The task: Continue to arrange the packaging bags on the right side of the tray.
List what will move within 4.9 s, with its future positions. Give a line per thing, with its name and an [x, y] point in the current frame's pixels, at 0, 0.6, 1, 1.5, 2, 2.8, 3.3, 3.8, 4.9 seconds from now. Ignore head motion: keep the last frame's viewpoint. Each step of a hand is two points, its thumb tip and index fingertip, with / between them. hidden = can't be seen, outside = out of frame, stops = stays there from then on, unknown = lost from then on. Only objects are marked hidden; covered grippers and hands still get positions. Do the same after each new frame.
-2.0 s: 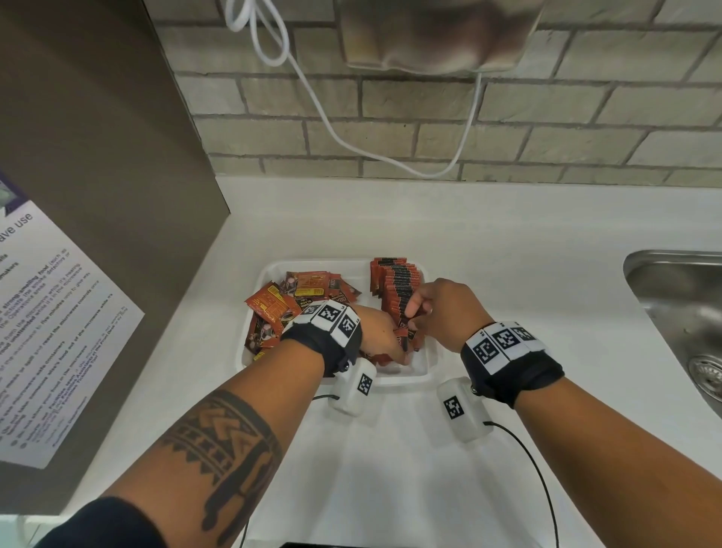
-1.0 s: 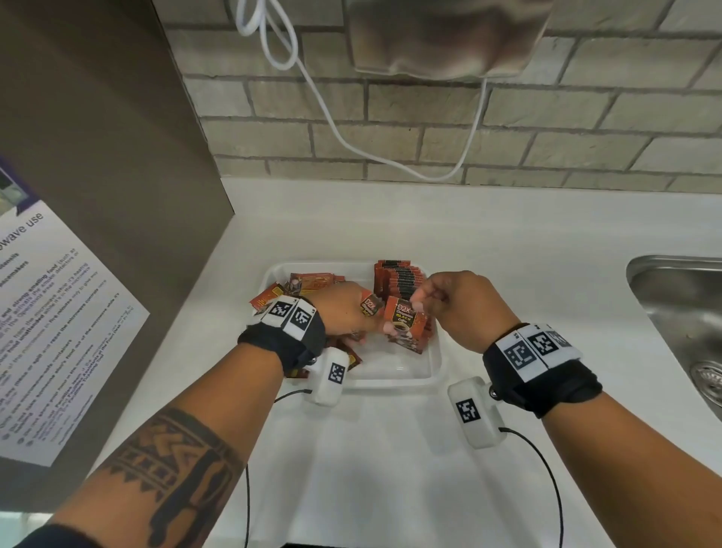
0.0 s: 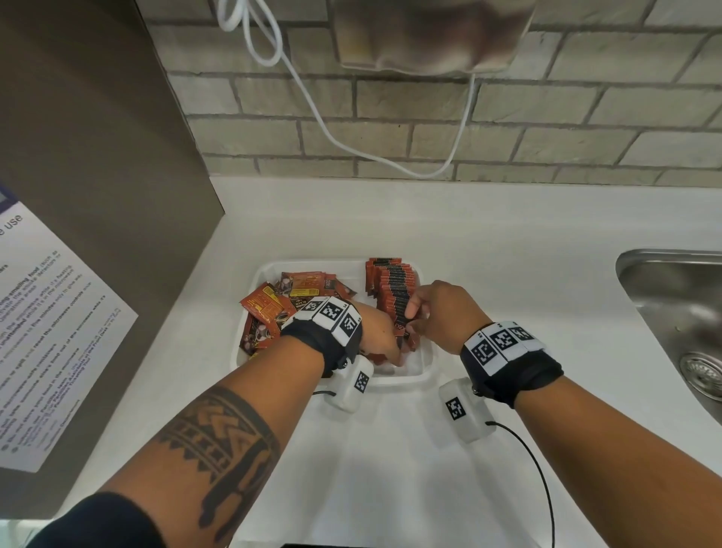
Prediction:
orange coffee sachet: hidden hidden hidden [380, 312] [389, 306] [409, 343] hidden hidden hidden
left hand: [403, 359]/[383, 360] [400, 361]/[381, 362] [398, 362]/[383, 361] [387, 343]/[396, 342] [400, 339]/[396, 313] [403, 355]/[397, 358] [398, 362]/[392, 359] [400, 364]/[393, 361] [285, 307]/[293, 299]
right hand: [413, 326]/[409, 319] [411, 331]/[405, 320] [412, 327]/[405, 319] [398, 315]/[399, 309] [403, 295]/[407, 298] [414, 329]/[412, 333] [418, 332]/[420, 328] [417, 339]/[418, 327] [302, 299]/[317, 302]

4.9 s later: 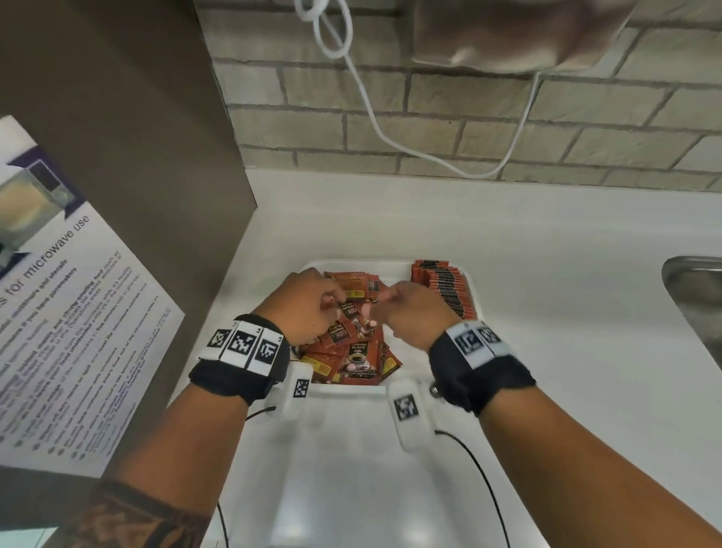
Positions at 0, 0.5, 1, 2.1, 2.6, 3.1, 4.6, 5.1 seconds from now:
bunch of orange coffee sachets: [351, 296] [332, 299] [339, 289] [323, 261] [319, 267] [315, 270] [346, 274] [367, 260]
left hand: [340, 312]/[346, 303] [318, 308]/[324, 301] [318, 305]/[323, 299] [320, 249]/[323, 247] [317, 252]/[321, 251] [313, 256]/[316, 254] [349, 266]/[350, 256] [374, 252]/[372, 242]
right hand: [362, 305]/[374, 308] [359, 301]/[363, 307] [353, 279]/[367, 292] [367, 263]/[377, 291] [374, 288]/[384, 295] [378, 303]/[380, 301] [387, 254]/[384, 241] [413, 268]/[385, 258]

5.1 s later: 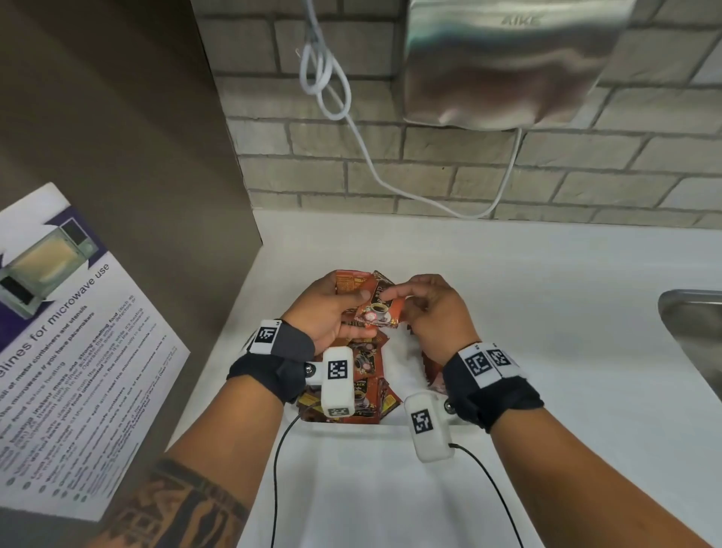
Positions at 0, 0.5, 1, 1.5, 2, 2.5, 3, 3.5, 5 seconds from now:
bunch of orange coffee sachets: [365, 299] [373, 290] [363, 308] [367, 306] [369, 295] [360, 294] [367, 285] [383, 293] [369, 284]
left hand: [372, 292]/[370, 282] [365, 285]/[361, 272] [370, 307]/[359, 286] [374, 296]/[372, 281] [380, 309]/[366, 294] [356, 283]/[352, 274] [363, 286]/[353, 270] [393, 307]/[380, 290] [369, 289]/[350, 270]
right hand: [409, 307]/[382, 298] [387, 298]/[398, 284] [372, 297]/[380, 266] [367, 334]/[365, 322] [375, 296]/[377, 280] [384, 308]/[377, 282] [380, 295]/[387, 280] [373, 284]/[379, 265] [371, 282]/[381, 291]

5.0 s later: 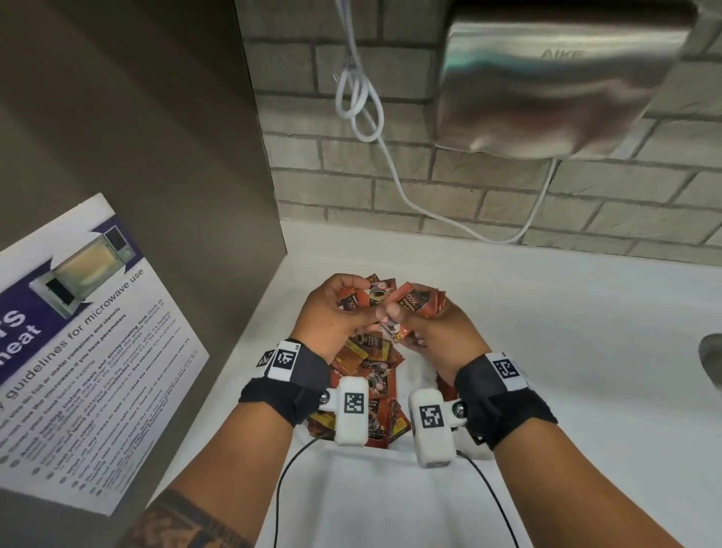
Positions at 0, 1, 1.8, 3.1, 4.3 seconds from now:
bunch of orange coffee sachets: [388, 305] [389, 316] [414, 335] [382, 308] hidden
left hand: [388, 311]/[370, 289] [397, 309]/[384, 288] [424, 362]/[446, 290] [404, 307]/[412, 291] [394, 359]/[386, 363]
right hand: [390, 304]/[399, 313] [381, 344]/[373, 329] [392, 322]/[386, 312] [414, 289]/[419, 271] [423, 306]/[421, 306]

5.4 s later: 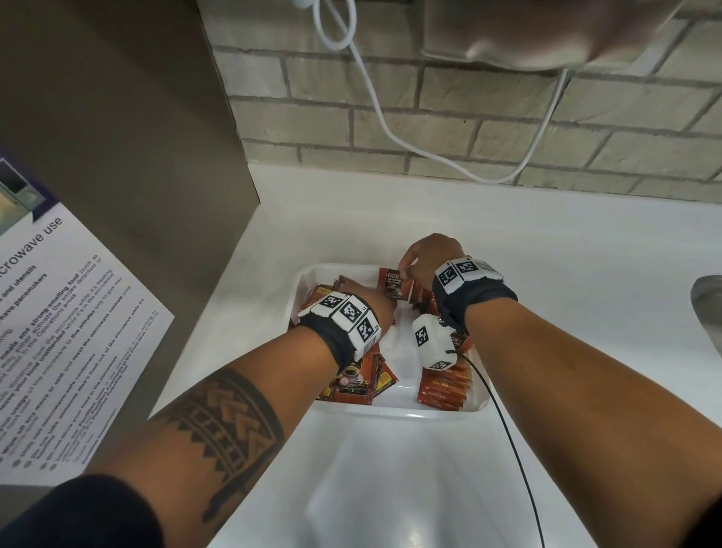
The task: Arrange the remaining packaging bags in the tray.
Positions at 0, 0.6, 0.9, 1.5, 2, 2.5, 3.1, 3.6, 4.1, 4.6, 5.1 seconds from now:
bunch of orange coffee sachets: hidden hidden hidden [417, 357] [420, 341] [432, 360] hidden hidden hidden hidden [420, 349]
row of orange and black sachets: [446, 356] [446, 356] [446, 356] [446, 356] [470, 339] [460, 335] [459, 330] [454, 327] [454, 326] [454, 329] [445, 329]
left hand: [365, 326]/[381, 306] [371, 327]/[386, 307] [363, 309]/[374, 297] [418, 385]/[412, 386] [430, 359]/[434, 362] [430, 387]/[425, 375] [444, 396]/[448, 381] [443, 395]/[456, 370] [441, 397]/[456, 379] [433, 397]/[454, 374] [424, 375]/[430, 361]
right hand: [416, 268]/[401, 276] [407, 268]/[399, 264] [428, 249]/[421, 246] [460, 335]/[451, 332] [455, 394]/[461, 357] [463, 355]/[456, 338] [466, 348]/[464, 332] [463, 350]/[453, 321] [469, 352]/[455, 324] [474, 355]/[464, 334] [473, 322]/[470, 312]

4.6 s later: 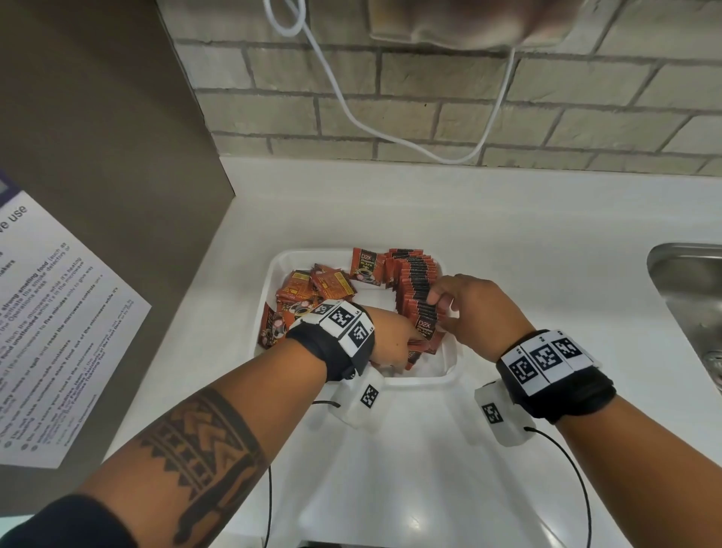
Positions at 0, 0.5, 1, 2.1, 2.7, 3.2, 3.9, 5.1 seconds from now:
bunch of orange coffee sachets: hidden [389, 322] [330, 248] hidden hidden hidden [332, 244] hidden
orange coffee sachet: hidden hidden [352, 245] [364, 266] [365, 262] [365, 262] hidden hidden
orange coffee sachet: hidden hidden hidden hidden hidden hidden [352, 240] [362, 263]
left hand: [404, 366]/[425, 345] [393, 345]/[399, 333] [363, 266]/[367, 250] [344, 299]/[332, 306] [356, 307]/[353, 308] [358, 303]/[355, 304] [359, 261]/[364, 251] [358, 293]/[351, 303]
right hand: [440, 325]/[430, 305] [435, 291]/[431, 282] [365, 236]/[363, 229] [375, 243]/[379, 246] [379, 246]/[375, 240] [381, 249]/[375, 245] [362, 233]/[365, 227] [376, 257]/[367, 262]

